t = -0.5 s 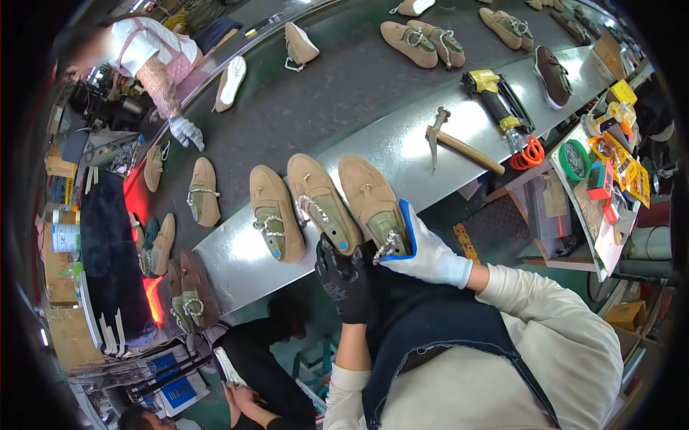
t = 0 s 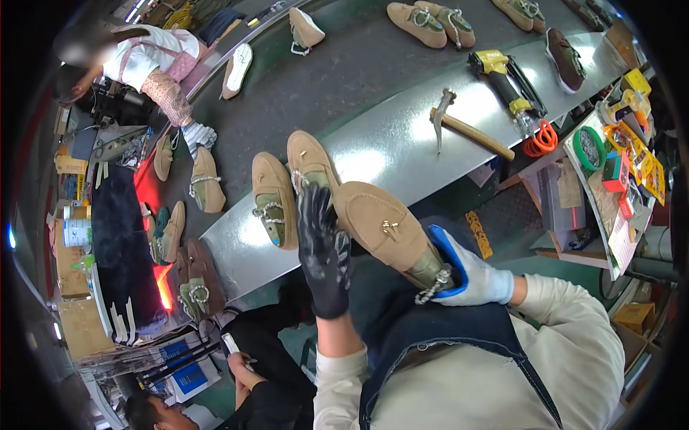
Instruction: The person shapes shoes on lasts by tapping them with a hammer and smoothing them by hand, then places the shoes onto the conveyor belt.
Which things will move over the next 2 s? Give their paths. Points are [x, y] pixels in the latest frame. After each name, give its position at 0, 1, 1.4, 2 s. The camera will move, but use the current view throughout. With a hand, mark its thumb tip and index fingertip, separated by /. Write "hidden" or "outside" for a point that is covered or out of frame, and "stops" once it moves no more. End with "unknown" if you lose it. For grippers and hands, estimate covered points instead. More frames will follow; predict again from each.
tan suede loafer on a last: [390, 233] [417, 245] [416, 246] [385, 174]
left hand: [344, 230]/[321, 194] [381, 199]/[404, 190] [400, 226]/[401, 188] [337, 218]/[303, 200]
right hand: [432, 295]/[435, 225] [427, 287]/[443, 231] [423, 288]/[444, 233] [391, 221]/[406, 169]

